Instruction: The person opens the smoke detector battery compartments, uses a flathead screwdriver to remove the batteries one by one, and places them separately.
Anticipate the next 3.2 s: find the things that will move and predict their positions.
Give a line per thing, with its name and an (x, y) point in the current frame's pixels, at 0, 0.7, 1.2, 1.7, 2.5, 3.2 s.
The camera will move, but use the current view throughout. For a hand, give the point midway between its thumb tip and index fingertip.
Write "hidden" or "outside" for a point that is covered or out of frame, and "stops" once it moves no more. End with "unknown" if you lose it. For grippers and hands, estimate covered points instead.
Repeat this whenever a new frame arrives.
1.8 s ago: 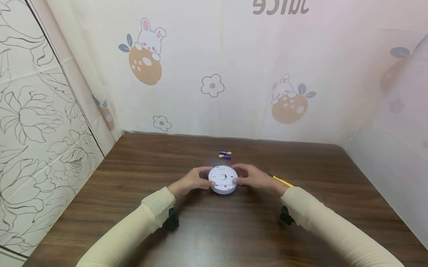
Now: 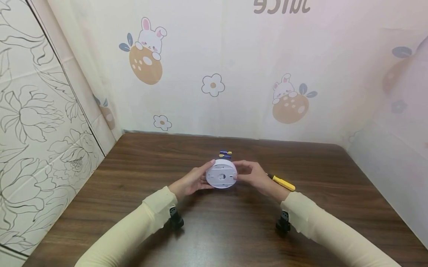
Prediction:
left hand: (222, 166) (222, 167) (221, 170) (223, 175) (226, 176) (227, 177)

